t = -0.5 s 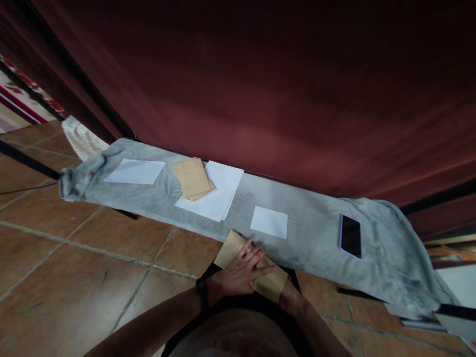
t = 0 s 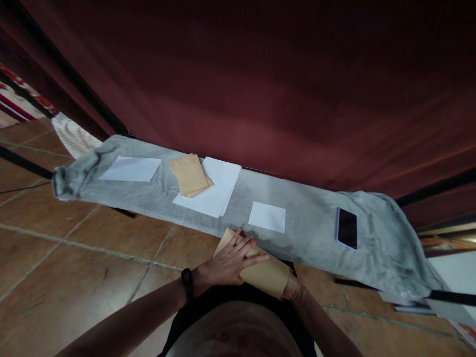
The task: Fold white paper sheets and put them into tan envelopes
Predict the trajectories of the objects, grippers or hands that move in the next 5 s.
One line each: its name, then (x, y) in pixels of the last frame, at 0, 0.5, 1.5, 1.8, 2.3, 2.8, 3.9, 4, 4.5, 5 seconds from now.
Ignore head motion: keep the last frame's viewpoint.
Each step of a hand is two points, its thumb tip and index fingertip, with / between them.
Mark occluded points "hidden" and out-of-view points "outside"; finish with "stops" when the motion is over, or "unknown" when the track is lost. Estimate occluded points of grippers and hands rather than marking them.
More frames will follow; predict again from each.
tan envelope: (252, 265) (241, 243) (223, 220) (222, 221) (226, 220) (240, 220) (246, 222) (246, 220) (257, 214) (258, 205)
small folded white paper: (267, 217) (267, 217) (278, 208) (267, 217) (265, 219) (263, 218) (270, 220) (272, 220) (280, 219) hidden
left hand: (244, 280)/(266, 257) (236, 253)/(255, 235) (223, 233)/(228, 206) (224, 234)/(228, 206) (227, 233)/(232, 205) (238, 233)/(245, 207) (242, 233)/(251, 209) (242, 233)/(253, 209) (246, 225)/(245, 201) (263, 228)/(259, 224)

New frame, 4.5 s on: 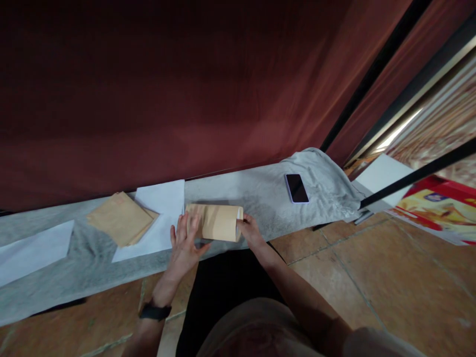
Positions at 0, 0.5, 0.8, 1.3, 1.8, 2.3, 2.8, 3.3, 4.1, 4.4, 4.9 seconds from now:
tan envelope: (213, 222) (211, 213) (212, 211) (214, 211) (214, 211) stops
left hand: (208, 239)/(194, 217) (226, 231)/(221, 230) (221, 231)/(216, 231) (219, 231)/(214, 228) (219, 233)/(212, 227) (213, 219)/(212, 207) (222, 203)/(222, 192) (227, 235)/(229, 220) (220, 240)/(226, 231) stops
right hand: (234, 222)/(232, 220) (230, 222)/(228, 220) (231, 223)/(229, 220) (233, 223)/(232, 223) (237, 225)/(233, 223) (230, 230)/(220, 226) (229, 230)/(219, 225) (236, 224)/(228, 224) (213, 205)/(210, 194) (220, 215)/(214, 207) (233, 233)/(225, 227)

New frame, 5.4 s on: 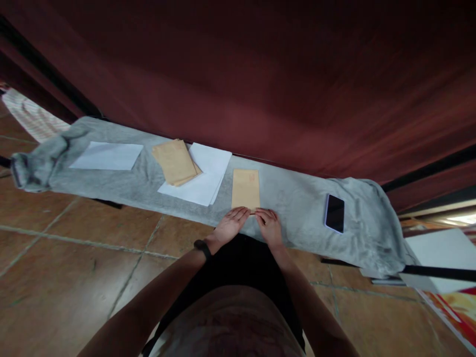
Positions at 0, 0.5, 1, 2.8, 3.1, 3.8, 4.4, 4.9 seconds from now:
tan envelope: (245, 191) (245, 193) (246, 192) (247, 191) (247, 191) (262, 193) (255, 193) (255, 194)
left hand: (240, 222)/(251, 214) (246, 230)/(253, 219) (243, 229)/(249, 215) (238, 209)/(237, 197) (239, 208)/(232, 195) (255, 212)/(247, 198) (247, 208)/(248, 197) (268, 188)/(267, 177)
right hand: (258, 216)/(253, 215) (257, 215)/(255, 215) (244, 228)/(246, 213) (250, 227)/(252, 213) (248, 224)/(251, 212) (256, 211)/(252, 216) (253, 228)/(254, 215) (253, 228)/(255, 212)

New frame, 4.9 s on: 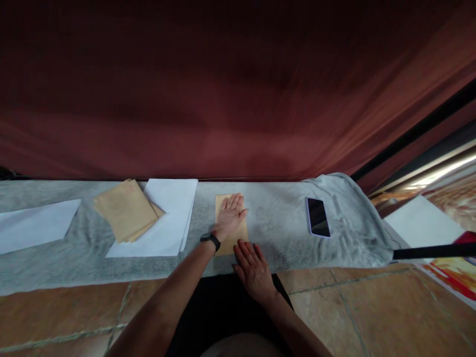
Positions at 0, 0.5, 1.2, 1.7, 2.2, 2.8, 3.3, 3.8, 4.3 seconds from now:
tan envelope: (231, 223) (231, 222) (231, 222) (231, 223) (231, 223) (230, 219) (266, 210) (289, 213) (289, 214)
left hand: (245, 210)/(242, 198) (244, 226)/(247, 213) (242, 273)/(245, 255) (244, 274)/(247, 254) (232, 274)/(233, 253) (232, 274)/(227, 251) (242, 269)/(239, 248) (242, 271)/(242, 250) (240, 272)/(241, 252)
right hand: (237, 266)/(234, 247) (242, 263)/(235, 249) (236, 244)/(229, 234) (233, 216)/(234, 201) (247, 256)/(242, 241) (248, 241)/(247, 234) (277, 229)/(277, 227) (306, 235)/(303, 232) (306, 237)/(307, 234)

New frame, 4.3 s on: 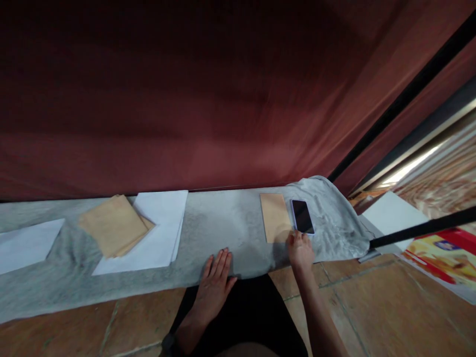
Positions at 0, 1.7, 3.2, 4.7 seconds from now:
white paper sheet: hidden (202, 235) (221, 229) (220, 229)
left hand: (233, 277)/(233, 256) (226, 257)/(231, 250) (213, 244)/(215, 230) (197, 240)/(192, 232)
right hand: (293, 237)/(294, 234) (235, 240)/(232, 238) (217, 234)/(215, 225) (234, 245)/(235, 232)

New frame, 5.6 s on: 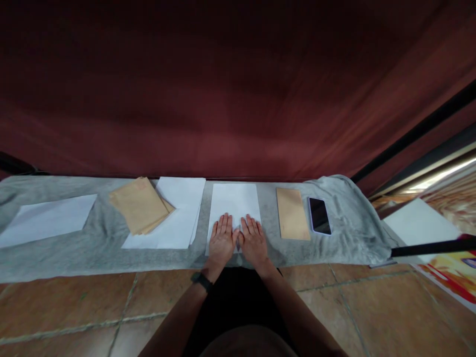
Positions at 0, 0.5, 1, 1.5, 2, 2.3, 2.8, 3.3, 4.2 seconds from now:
left hand: (236, 231)/(232, 217) (232, 214)/(230, 203) (230, 196)/(224, 187) (229, 196)/(223, 187) (231, 241)/(229, 226) (221, 246)/(216, 230) (248, 223)/(247, 211) (249, 201)/(248, 191) (223, 253)/(226, 239)
right hand: (240, 233)/(241, 220) (242, 213)/(244, 203) (244, 195)/(248, 187) (233, 234)/(237, 219) (243, 238)/(246, 223) (250, 243)/(255, 227) stops

